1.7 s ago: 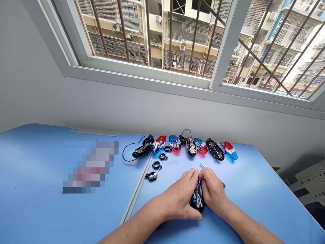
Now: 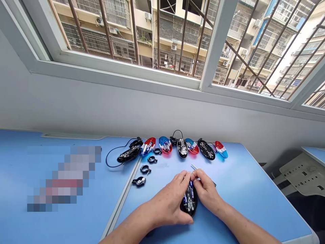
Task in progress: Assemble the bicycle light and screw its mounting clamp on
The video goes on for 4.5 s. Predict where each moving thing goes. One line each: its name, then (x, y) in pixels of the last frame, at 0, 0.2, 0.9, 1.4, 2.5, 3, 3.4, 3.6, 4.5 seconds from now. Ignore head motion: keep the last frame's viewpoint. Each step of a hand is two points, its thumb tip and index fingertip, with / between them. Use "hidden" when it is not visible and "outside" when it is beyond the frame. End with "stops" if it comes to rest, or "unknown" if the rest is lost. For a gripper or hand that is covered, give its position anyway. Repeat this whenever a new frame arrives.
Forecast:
blue and silver battery: (191, 192) (191, 192) (192, 192) (192, 190) (225, 143) hidden hidden hidden hidden
left hand: (190, 224)/(197, 186) (190, 224)/(196, 187) (192, 224)/(195, 189) (192, 224)/(193, 191) (185, 211)/(186, 171) (183, 212)/(186, 172) (183, 211)/(186, 171) (183, 212)/(186, 171) (184, 218)/(190, 168)
right hand: (195, 179)/(192, 183) (197, 180)/(191, 184) (197, 182)/(192, 185) (198, 180)/(193, 184) (225, 143)/(222, 143) (219, 145)/(221, 142) unknown

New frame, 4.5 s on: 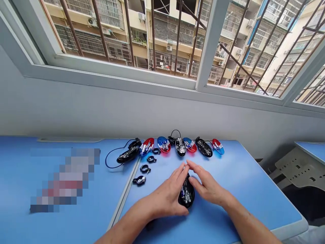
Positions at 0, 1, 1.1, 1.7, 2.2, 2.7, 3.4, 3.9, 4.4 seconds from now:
left hand: (184, 213)/(188, 166) (182, 206)/(186, 187) (178, 200)/(188, 190) (180, 209)/(189, 181) (192, 220)/(185, 168) (189, 217)/(182, 170) (194, 224)/(186, 168) (192, 221)/(196, 177) (191, 218)/(194, 187)
right hand: (191, 180)/(186, 161) (198, 178)/(198, 186) (197, 180)/(200, 190) (193, 203)/(188, 183) (191, 207)/(184, 185) (190, 200)/(184, 181) (189, 201)/(184, 184) (194, 182)/(185, 185) (192, 181)/(186, 185)

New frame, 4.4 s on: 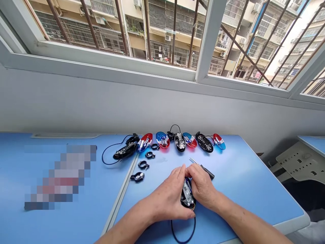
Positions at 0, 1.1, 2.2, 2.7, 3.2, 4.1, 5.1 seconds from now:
blue and silver battery: (189, 184) (189, 183) (193, 172) (197, 163) (224, 136) (221, 141) hidden
left hand: (191, 214)/(194, 183) (191, 215)/(192, 184) (194, 219)/(193, 165) (191, 226)/(192, 172) (178, 208)/(186, 172) (178, 210)/(187, 177) (173, 208)/(188, 175)
right hand: (192, 177)/(185, 181) (196, 178)/(188, 178) (189, 177)/(192, 175) (193, 170)/(193, 167) (223, 140)/(223, 139) (219, 142)/(221, 140) (219, 142)/(221, 140)

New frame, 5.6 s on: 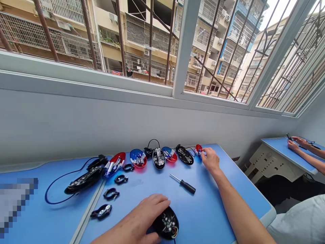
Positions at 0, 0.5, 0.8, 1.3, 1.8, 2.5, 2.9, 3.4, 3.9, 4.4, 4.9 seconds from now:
black oval bicycle light base: (164, 222) (161, 210) (160, 207) (160, 204) (161, 204) (159, 199) (160, 201) (157, 202) (157, 207) (156, 211) (154, 216)
left hand: (153, 237)/(173, 208) (165, 227)/(161, 210) (165, 223)/(162, 205) (154, 217)/(162, 199) (152, 217)/(162, 203) (159, 197)/(162, 198) (158, 200)/(162, 198) (157, 203)/(161, 196) (156, 205)/(161, 197) (156, 208)/(159, 203) (152, 215)/(159, 204)
right hand: (203, 152)/(201, 151) (179, 177)/(177, 175) (170, 215)/(166, 192) (175, 207)/(168, 194) (176, 211)/(166, 193) (177, 200)/(166, 188) (174, 207)/(167, 195) (178, 194)/(172, 182) outside/(146, 242) outside outside

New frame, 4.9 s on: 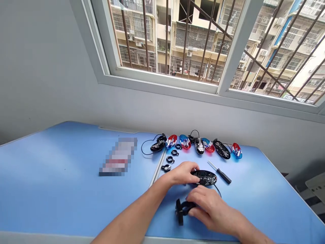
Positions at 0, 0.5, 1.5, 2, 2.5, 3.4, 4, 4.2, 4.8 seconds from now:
black oval bicycle light base: (203, 178) (201, 180) (188, 196) stops
black wired switch with ring clamp: (184, 209) (215, 165) (204, 170) (205, 173) (204, 178) (204, 175) (206, 173) (207, 174) (206, 175)
left hand: (196, 181)/(200, 177) (195, 184)/(202, 175) (202, 175)/(203, 163) (197, 193)/(203, 175) (203, 183)/(211, 171) (202, 174)/(208, 172) (205, 172)/(203, 169) (203, 170)/(202, 167) (200, 175)/(206, 174)
right hand: (191, 212)/(187, 207) (221, 169)/(215, 173) (208, 169)/(205, 166) (213, 172)/(206, 167) (211, 174)/(203, 170) (207, 169)/(206, 164) (205, 179)/(204, 169) (205, 179)/(204, 171) (205, 181)/(203, 175)

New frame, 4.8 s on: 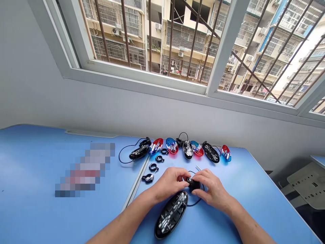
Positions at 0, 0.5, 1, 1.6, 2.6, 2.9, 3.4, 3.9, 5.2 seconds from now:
left hand: (187, 185)/(193, 183) (186, 188)/(192, 184) (184, 187)/(192, 184) (188, 186)/(192, 185) (184, 181)/(193, 185) (185, 176)/(189, 176) (189, 181)/(188, 182) (189, 179)/(185, 179) (187, 184)/(189, 178)
right hand: (193, 191)/(190, 184) (194, 190)/(189, 180) (194, 189)/(190, 181) (193, 191)/(189, 181) (195, 188)/(190, 179) (194, 188)/(190, 178) (195, 186)/(190, 177) stops

